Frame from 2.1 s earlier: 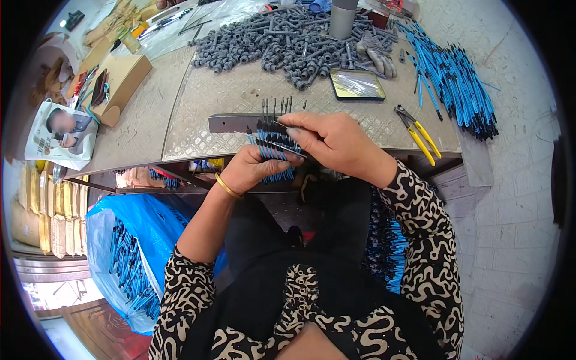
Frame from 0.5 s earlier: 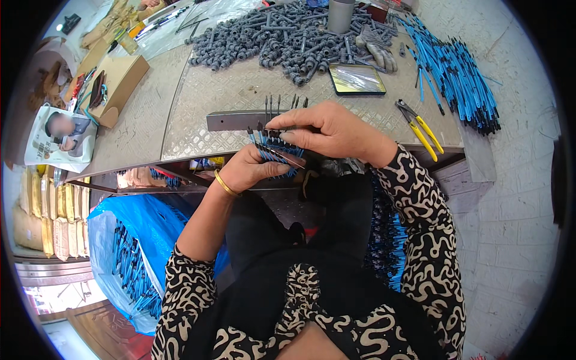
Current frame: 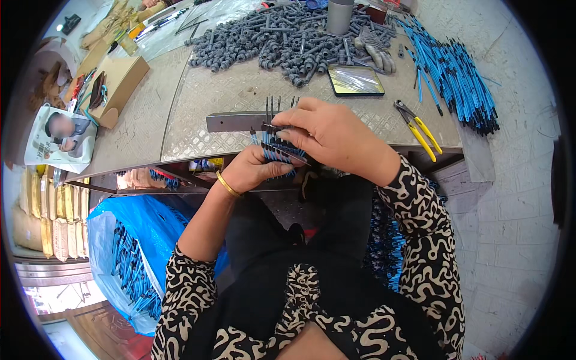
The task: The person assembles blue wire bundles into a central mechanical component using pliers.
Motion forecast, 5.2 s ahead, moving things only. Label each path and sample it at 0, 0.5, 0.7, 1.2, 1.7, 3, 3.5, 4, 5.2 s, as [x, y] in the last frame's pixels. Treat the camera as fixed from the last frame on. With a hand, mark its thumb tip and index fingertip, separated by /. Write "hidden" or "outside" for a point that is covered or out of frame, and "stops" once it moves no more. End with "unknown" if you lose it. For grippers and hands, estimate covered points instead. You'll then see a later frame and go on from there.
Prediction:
right hand: [292, 132]/[284, 120] [278, 130]/[269, 119] [277, 127]/[272, 119] [296, 127]/[302, 120] [303, 126]/[308, 122] [358, 76]/[360, 75] [349, 86]/[349, 83] unknown

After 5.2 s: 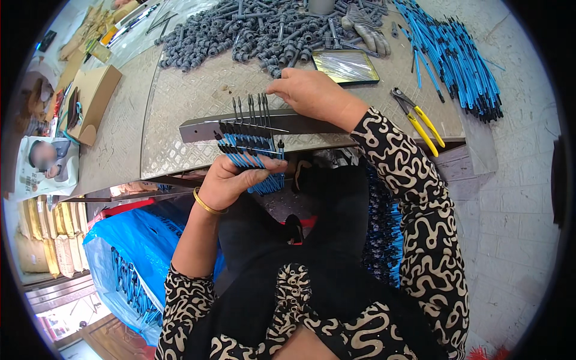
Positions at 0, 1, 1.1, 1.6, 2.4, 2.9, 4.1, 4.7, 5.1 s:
bundle of blue and black ribs: [254, 152] [247, 158] [248, 159] [246, 156] [254, 257] [265, 246] [253, 215] [267, 211] [270, 216]
left hand: [265, 176]/[275, 164] [246, 174]/[259, 165] [247, 175]/[260, 165] [247, 177]/[259, 167] [256, 288]/[262, 277] [264, 261]/[267, 251] [215, 186]/[218, 184] [272, 62]/[263, 70] [285, 75]/[275, 65]
right hand: [282, 94]/[271, 92] [246, 101]/[238, 99] [245, 101]/[237, 99] [259, 112]/[256, 102] [284, 234]/[273, 230] [273, 269]/[255, 244] [243, 212]/[243, 210] [257, 207]/[255, 210] [260, 213]/[257, 215]

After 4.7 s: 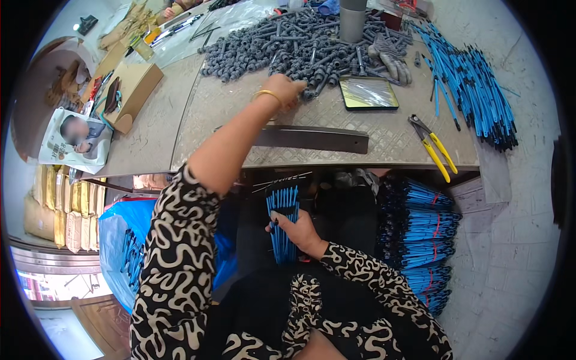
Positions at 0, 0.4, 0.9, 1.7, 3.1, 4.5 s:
bundle of blue and black ribs: [284, 220] [285, 226] [275, 223] [266, 223] [257, 227] [262, 229]
gray plastic hub: hidden [313, 94] [235, 177] [230, 192] [225, 196] [233, 193]
left hand: [304, 85]/[296, 92] [315, 98]/[307, 88] [222, 164]/[232, 162] [226, 180]/[231, 176] [227, 207]/[231, 186] [235, 208]/[236, 188]
right hand: [275, 215]/[272, 218] [277, 222]/[274, 223] [263, 218]/[264, 218] [252, 221]/[256, 222] [252, 220]/[254, 226] [254, 221]/[254, 227]

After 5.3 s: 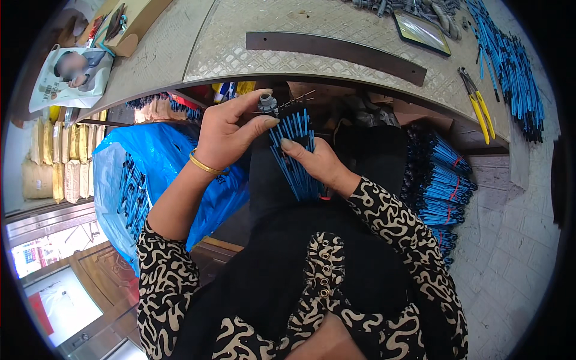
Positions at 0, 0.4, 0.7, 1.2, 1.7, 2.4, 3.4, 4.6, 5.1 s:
bundle of blue and black ribs: [294, 149] [297, 150] [299, 149] [295, 151] [296, 152] [298, 160] [302, 159] [311, 156] [310, 158]
gray plastic hub: [267, 103] [269, 104] [274, 103] [272, 100] [273, 103] [277, 120] [281, 110] [297, 104] [296, 107]
left hand: [267, 122]/[267, 94] [273, 122]/[270, 96] [280, 122]/[273, 95] [275, 115]/[276, 96] [275, 118]/[279, 95] [279, 135]/[284, 109] [284, 128]/[282, 103] [297, 118]/[303, 100] [295, 124]/[305, 103]
right hand: [285, 144]/[285, 155] [287, 144]/[285, 157] [290, 142]/[286, 156] [289, 142]/[280, 145] [292, 140]/[278, 143] [294, 148]/[278, 155] [298, 144]/[284, 159] [309, 143]/[301, 138] [306, 148]/[291, 146]

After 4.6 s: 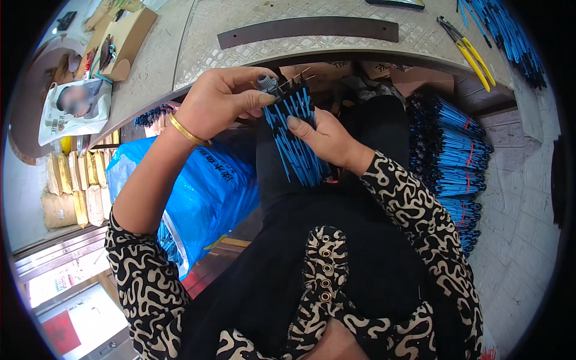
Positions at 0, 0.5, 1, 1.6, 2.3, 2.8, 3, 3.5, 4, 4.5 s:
bundle of blue and black ribs: [295, 133] [295, 135] [291, 135] [303, 132] [308, 131] stops
left hand: [269, 98]/[274, 80] [268, 103]/[277, 82] [271, 105]/[273, 87] [269, 100]/[278, 84] [287, 98]/[288, 84] [280, 100]/[284, 87] [281, 100]/[285, 83] [288, 91]/[290, 86] stops
right hand: [289, 120]/[287, 119] [288, 126]/[278, 128] [282, 126]/[281, 123] [302, 116]/[290, 121] [306, 119]/[313, 127] [305, 115]/[304, 126] [302, 117]/[302, 131] [300, 119]/[303, 127] [303, 118]/[308, 125] [305, 121]/[310, 126]

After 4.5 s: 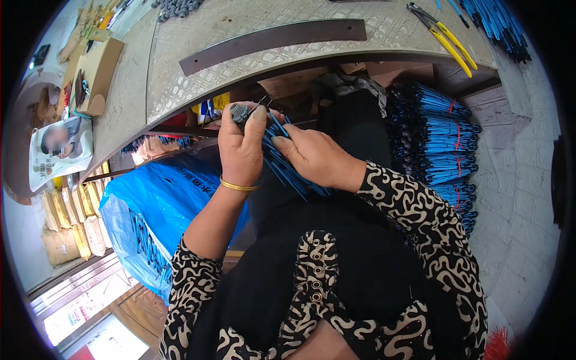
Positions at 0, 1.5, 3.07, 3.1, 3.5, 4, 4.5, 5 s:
gray plastic hub: [240, 112] [223, 117] [237, 119] [239, 117] [246, 115] [250, 112] [245, 116] [244, 118]
left hand: [258, 112]/[261, 106] [231, 119]/[246, 108] [263, 116]/[251, 114] [262, 118]/[253, 113] [266, 124]/[257, 112] [274, 113]/[262, 109] [264, 113]/[258, 113] [268, 114]/[263, 114]
right hand: [277, 141]/[285, 142] [262, 137]/[272, 135] [273, 149]/[275, 128] [275, 148]/[277, 127] [283, 144]/[281, 124] [284, 147]/[288, 125] [283, 152]/[289, 133] [286, 153]/[286, 134]

